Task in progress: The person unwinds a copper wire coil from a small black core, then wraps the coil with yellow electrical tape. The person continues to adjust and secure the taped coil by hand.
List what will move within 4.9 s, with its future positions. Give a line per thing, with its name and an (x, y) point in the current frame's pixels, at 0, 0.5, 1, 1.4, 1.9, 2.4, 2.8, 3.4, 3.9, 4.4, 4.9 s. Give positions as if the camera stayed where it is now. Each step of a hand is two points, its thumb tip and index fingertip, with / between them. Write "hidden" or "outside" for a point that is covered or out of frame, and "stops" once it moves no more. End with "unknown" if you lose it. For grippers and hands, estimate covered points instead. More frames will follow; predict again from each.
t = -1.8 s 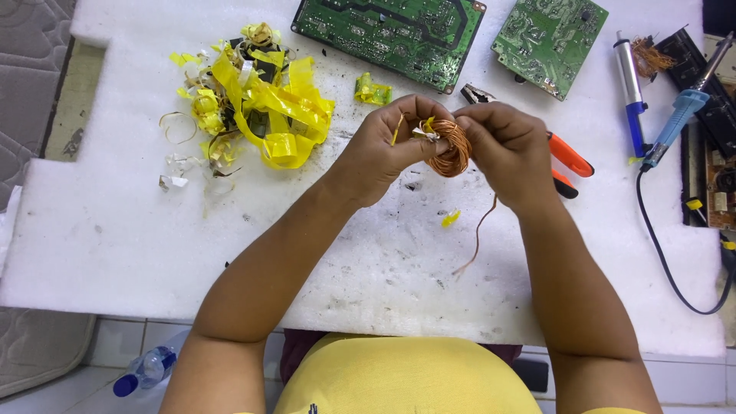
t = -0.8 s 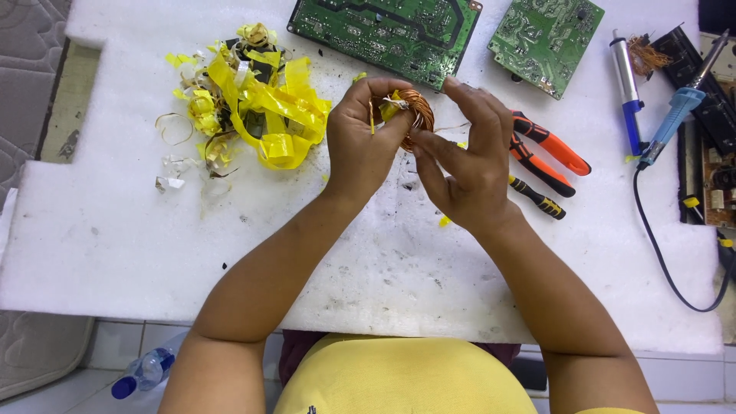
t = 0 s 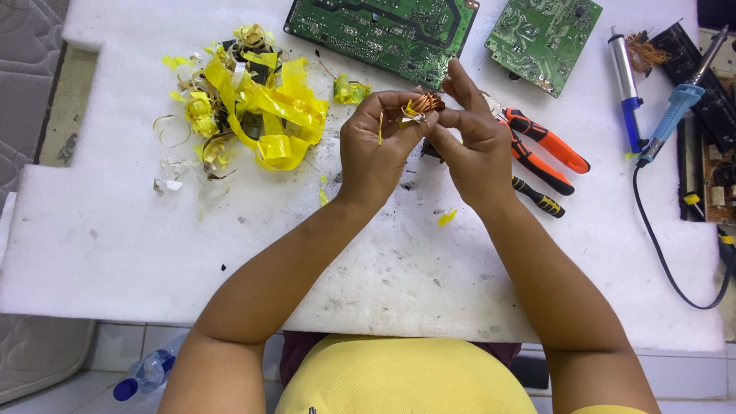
copper wire coil: (423, 108) (399, 94) (416, 133) (426, 130) (416, 128) (421, 127) (418, 122) (428, 120) (422, 127) (408, 146) (414, 121)
left hand: (433, 116)/(418, 98) (394, 91)/(383, 72) (415, 127)/(415, 101) (418, 129)/(423, 86) (414, 123)/(412, 104) (415, 117)/(404, 108) (408, 116)/(397, 105) (441, 124)/(419, 105) (423, 127)/(427, 98) (401, 140)/(415, 123) (415, 110)/(406, 98)
right hand: (426, 123)/(422, 115) (472, 107)/(469, 128) (517, 91)/(489, 101) (455, 118)/(444, 121) (433, 142)/(419, 138) (440, 138)/(429, 140) (446, 130)/(446, 115) (429, 130)/(427, 123) (461, 119)/(426, 103) (482, 93)/(472, 108) (434, 128)/(424, 137)

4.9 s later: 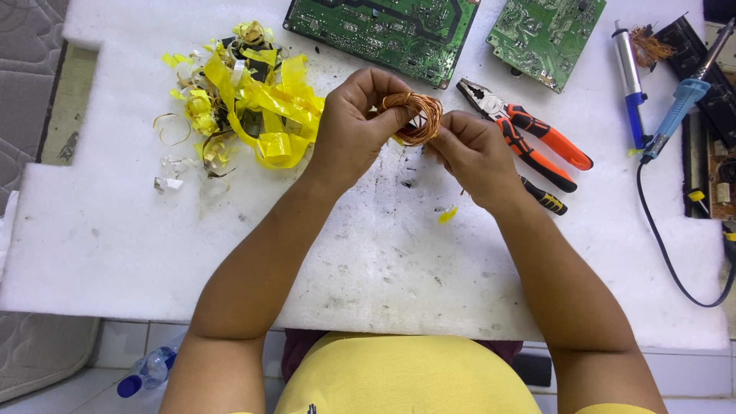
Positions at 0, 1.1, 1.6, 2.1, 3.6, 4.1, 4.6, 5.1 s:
copper wire coil: (414, 118) (438, 111) (445, 113) (441, 89) (452, 93) (453, 84) (403, 117) (414, 178)
left hand: (415, 107)/(406, 95) (437, 122)/(434, 96) (442, 125)/(447, 101) (434, 105)/(434, 97) (389, 79)/(387, 52) (413, 91)/(414, 88) (385, 72)/(395, 69) (435, 120)/(444, 127)
right hand: (434, 125)/(425, 134) (435, 121)/(434, 122) (468, 122)/(462, 137) (460, 119)/(467, 120) (477, 98)/(497, 131) (478, 91)/(497, 120) (420, 133)/(415, 147) (441, 153)/(440, 148)

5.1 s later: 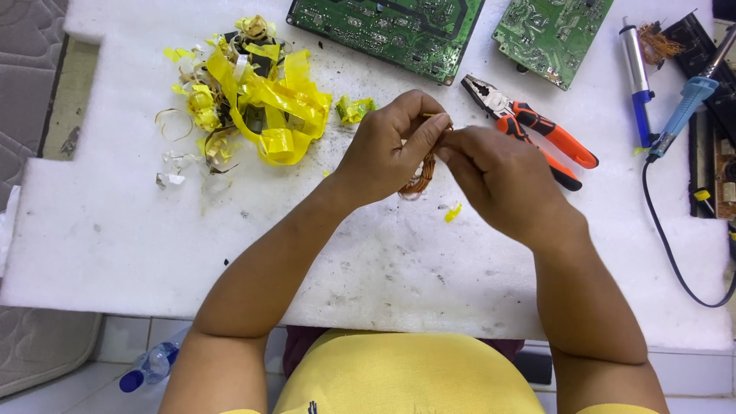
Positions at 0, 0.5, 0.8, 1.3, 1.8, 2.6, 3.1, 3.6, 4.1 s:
copper wire coil: (417, 176) (416, 168) (442, 169) (443, 169) (422, 175) (424, 148) (428, 157) (429, 141) (426, 127)
left hand: (439, 117)/(448, 125) (433, 118)/(440, 121) (417, 101)/(430, 106) (437, 132)/(433, 104) (446, 123)/(447, 126) (425, 112)/(416, 101) (433, 121)/(430, 111) (429, 113)/(428, 106) (424, 111)/(427, 101)
right hand: (444, 151)/(443, 146) (441, 130)/(443, 123) (445, 122)/(447, 120) (455, 116)/(452, 114) (449, 126)/(444, 127) (440, 125)/(433, 120) (448, 126)/(448, 137) (447, 119)/(453, 122) (459, 111)/(459, 120)

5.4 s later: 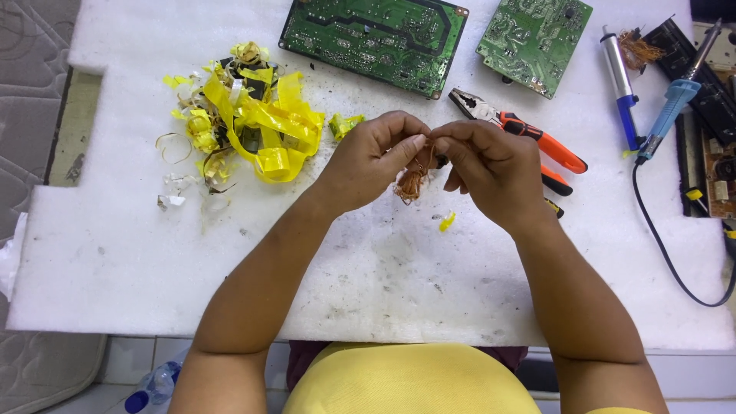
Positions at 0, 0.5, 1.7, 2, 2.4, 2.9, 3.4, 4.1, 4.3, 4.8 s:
copper wire coil: (414, 176) (429, 175) (403, 171) (399, 168) (404, 158) (401, 166) (413, 160) (416, 157) (413, 170) (503, 94)
left hand: (420, 139)/(432, 141) (439, 164)/(440, 146) (424, 140)/(421, 136) (411, 127)/(406, 121) (425, 132)/(412, 107) (410, 134)/(410, 111) (418, 129)/(410, 110) (376, 102)/(378, 97) (370, 97)/(367, 95) (405, 121)/(398, 84)
right hand: (444, 143)/(438, 139) (456, 132)/(451, 127) (429, 136)/(431, 124) (419, 142)/(419, 139) (422, 140)/(424, 139) (417, 153)/(418, 146) (431, 138)/(433, 130) (431, 162)/(427, 163) (426, 170)/(420, 176) (534, 84)/(534, 87)

